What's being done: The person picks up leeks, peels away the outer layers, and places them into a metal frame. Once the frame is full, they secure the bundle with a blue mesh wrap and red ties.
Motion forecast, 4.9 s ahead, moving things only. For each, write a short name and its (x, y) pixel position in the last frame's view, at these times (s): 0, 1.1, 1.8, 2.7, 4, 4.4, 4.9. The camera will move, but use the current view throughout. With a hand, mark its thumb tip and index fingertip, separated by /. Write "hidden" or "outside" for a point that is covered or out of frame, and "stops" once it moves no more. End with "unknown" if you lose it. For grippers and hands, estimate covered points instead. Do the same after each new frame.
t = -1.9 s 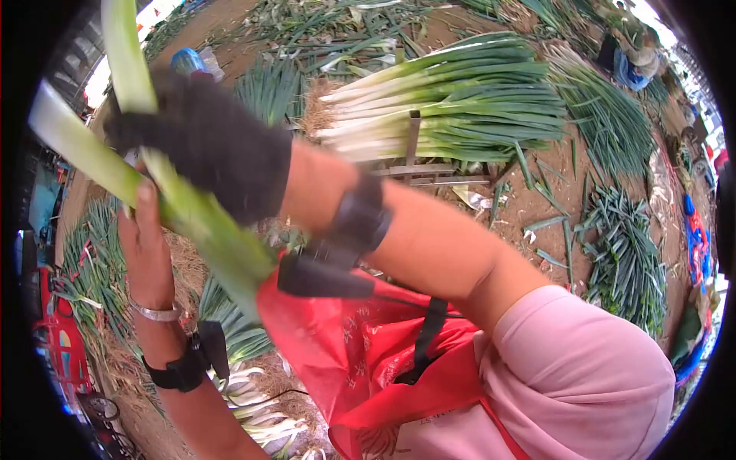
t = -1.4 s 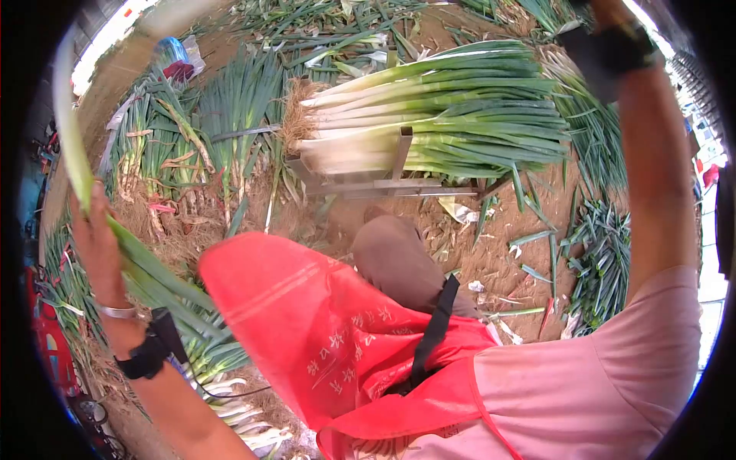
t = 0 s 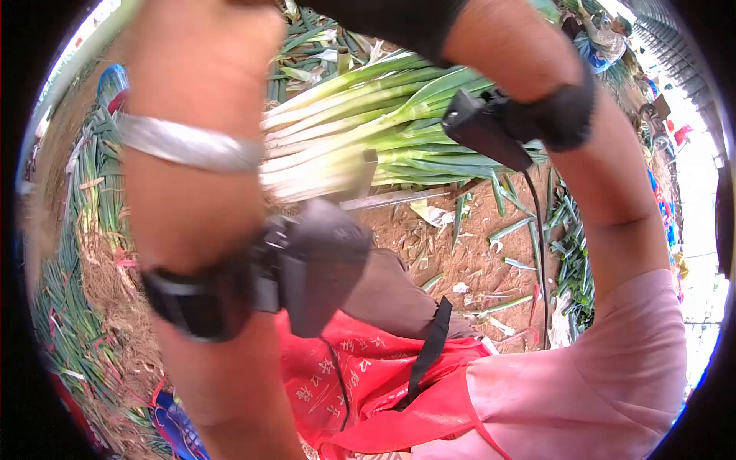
peeled leek with white stalk: (103, 29) (385, 125) (365, 129) (382, 119) stops
left hand: outside (300, 166)/(284, 141) (300, 165)/(283, 141) (299, 167)/(284, 141) (301, 167)/(284, 141) (293, 168)/(283, 141) (295, 172)/(283, 142)
right hand: outside (391, 116)/(375, 105) (349, 118)/(351, 112) (396, 127)/(386, 122) (399, 123)/(389, 100) (411, 145)/(404, 138) (431, 130)/(423, 108)

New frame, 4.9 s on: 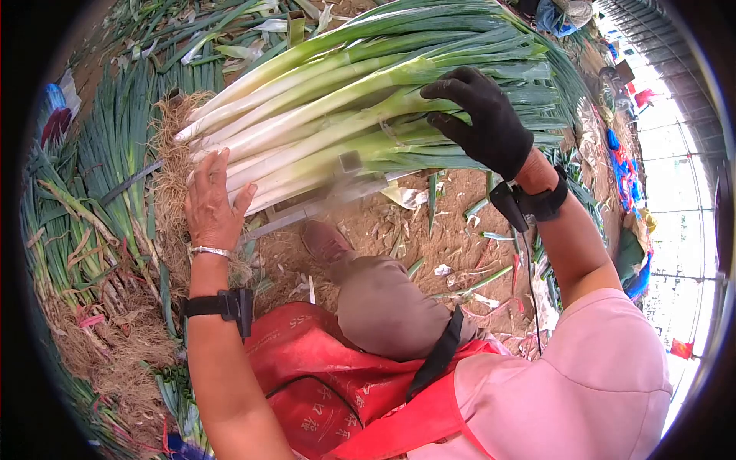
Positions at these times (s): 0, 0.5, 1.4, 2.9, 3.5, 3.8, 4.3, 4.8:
peeled leek with white stalk: hidden hidden hidden hidden hidden (214, 424) (204, 417) (179, 452)
peeled leek with white stalk: hidden hidden hidden hidden hidden (214, 430) (207, 427) outside
peeled leek with white stalk: hidden hidden hidden hidden hidden (215, 434) (208, 432) outside
left hand: (247, 187)/(225, 150) (247, 198)/(227, 164) (172, 365)/(171, 365) (197, 421)/(212, 436) (203, 426)/(226, 439) (201, 431)/(215, 433) (196, 426)/(197, 418) outside
right hand: (435, 122)/(427, 92) (417, 145)/(416, 137) (361, 97)/(342, 71) (172, 358)/(165, 351) (177, 340)/(169, 335) (176, 344)/(170, 341) (187, 422)/(172, 413) outside/(182, 458)

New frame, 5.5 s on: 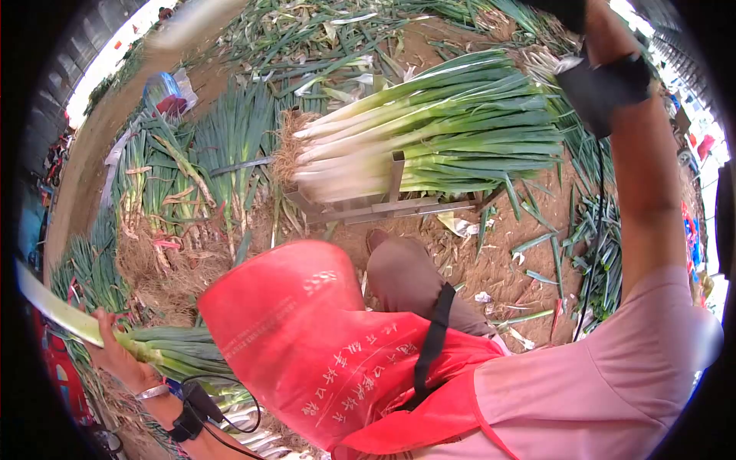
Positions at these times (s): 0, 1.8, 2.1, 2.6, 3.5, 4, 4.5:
peeled leek with white stalk: (207, 14) (399, 152) stops
peeled leek with white stalk: (113, 335) hidden (395, 95) (389, 99) stops
peeled leek with white stalk: (109, 342) (143, 177) (181, 202) (213, 148) (401, 94) (399, 101) (387, 111)
left hand: (96, 312)/(82, 305) (142, 127)/(146, 133) (177, 183)/(182, 184) (205, 104)/(215, 105) (366, 125)/(354, 112) (341, 120)/(332, 104) (329, 131)/(325, 119)
right hand: outside outside (422, 96)/(399, 86) (385, 88)/(377, 77) (430, 75)/(409, 67) (403, 94)/(399, 89) (410, 113)/(403, 89)

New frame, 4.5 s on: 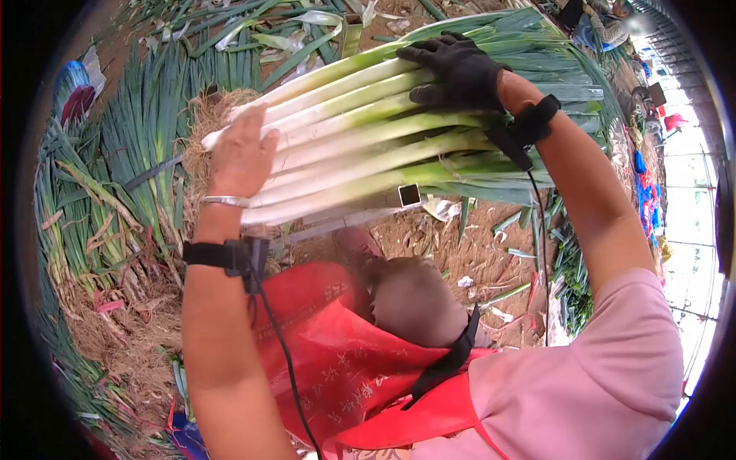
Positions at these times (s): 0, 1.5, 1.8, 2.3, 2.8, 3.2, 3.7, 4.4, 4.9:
thick leek with bushy roots: hidden hidden hidden (209, 405) (219, 414) (190, 390) (199, 399) outside outside
left hand: (275, 132)/(265, 106) (179, 360)/(181, 359) (243, 423)/(244, 422) (200, 400)/(213, 411) (214, 413)/(215, 407) (216, 379)/(209, 374) (196, 408)/(196, 396) outside/(178, 455) outside
right hand: (416, 98)/(402, 53) (391, 63)/(377, 20) (246, 224)/(209, 184) (199, 332)/(179, 317) (197, 347)/(184, 335) (207, 402)/(185, 381) (210, 395)/(194, 379) (208, 459)/(193, 451) outside

